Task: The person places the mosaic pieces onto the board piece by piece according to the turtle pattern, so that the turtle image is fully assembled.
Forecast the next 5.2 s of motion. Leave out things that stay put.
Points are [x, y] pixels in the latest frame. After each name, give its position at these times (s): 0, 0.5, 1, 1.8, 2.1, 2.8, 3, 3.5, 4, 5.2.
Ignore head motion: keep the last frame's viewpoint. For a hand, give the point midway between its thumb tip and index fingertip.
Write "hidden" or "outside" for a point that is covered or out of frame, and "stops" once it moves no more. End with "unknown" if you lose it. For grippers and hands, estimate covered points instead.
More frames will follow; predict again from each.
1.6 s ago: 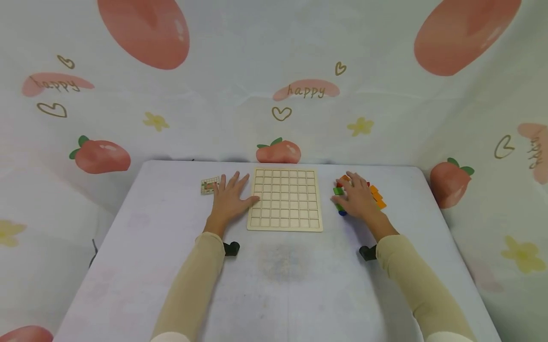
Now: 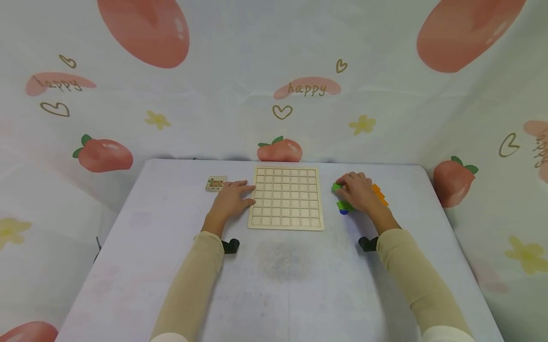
green square tile: [337, 187] [327, 180] [308, 176] [285, 176] [276, 179] [262, 183] [261, 184] stops
right hand: [336, 187] [325, 180] [305, 176] [281, 177] [271, 179] [258, 184] [257, 185] [255, 187] [261, 182] [306, 176]

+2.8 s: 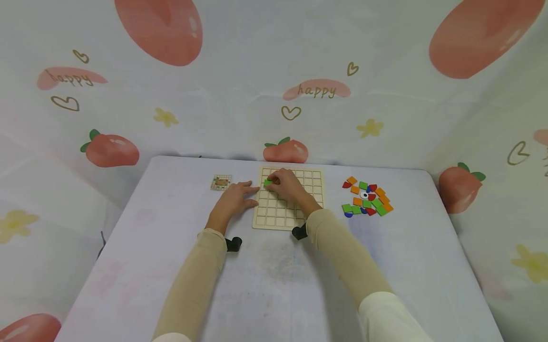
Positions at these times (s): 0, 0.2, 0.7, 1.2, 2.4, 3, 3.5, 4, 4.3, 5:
right hand: [264, 184] [262, 185] [260, 187] [267, 182] [312, 177] [344, 179] [350, 179] [351, 181] [351, 180] [342, 175]

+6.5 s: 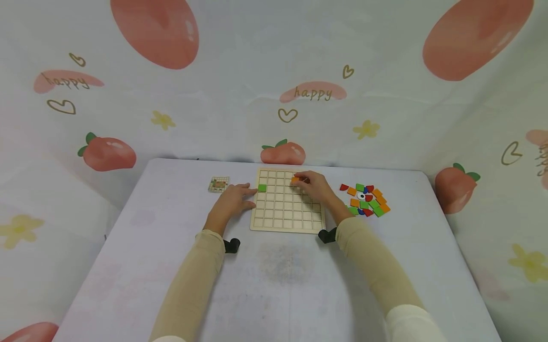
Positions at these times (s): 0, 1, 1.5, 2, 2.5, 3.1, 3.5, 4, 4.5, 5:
orange square tile: [295, 180] [272, 187] stops
right hand: [292, 180] [267, 187] [266, 189] [270, 188] [283, 186] [306, 182] [322, 183] [337, 185] stops

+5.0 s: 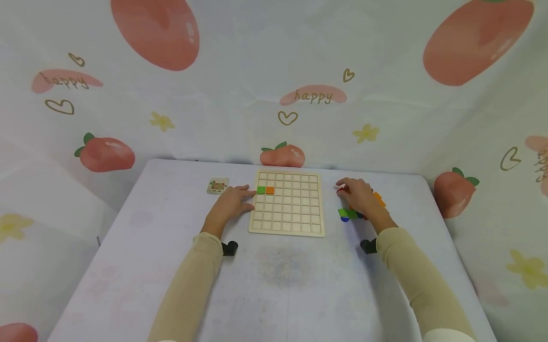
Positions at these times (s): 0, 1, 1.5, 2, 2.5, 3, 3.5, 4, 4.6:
red quarter-circle tile: [342, 187] [327, 184] [310, 180] [293, 176] [277, 177] [271, 181] stops
right hand: [337, 191] [319, 185] [305, 181] [288, 177] [271, 178] [266, 182] [266, 182] [267, 180] [273, 185]

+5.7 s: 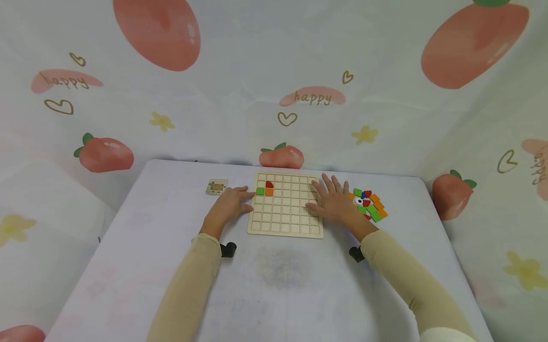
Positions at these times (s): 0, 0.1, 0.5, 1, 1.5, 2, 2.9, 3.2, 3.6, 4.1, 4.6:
green square tile: [342, 213] [342, 213] [342, 213] [342, 213] [342, 213] [339, 204] [323, 192] [309, 192] [289, 192] [275, 193] [269, 199]
right hand: [308, 193] [313, 194] [329, 197] [342, 209] [343, 214] [341, 207] [319, 193] [306, 194] [286, 193] [270, 195] [264, 200]

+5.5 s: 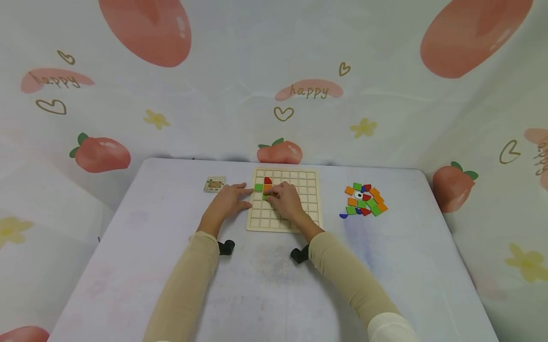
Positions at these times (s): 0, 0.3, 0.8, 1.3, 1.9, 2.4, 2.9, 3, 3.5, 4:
orange square tile: [349, 190] [349, 190] [349, 190] [349, 190] [350, 190] [350, 190] [348, 192] [346, 190] [332, 188] [311, 190]
right hand: [262, 197] [265, 193] [277, 191] [296, 189] [330, 188] [348, 191] [346, 193] [344, 192] [330, 188] [308, 193]

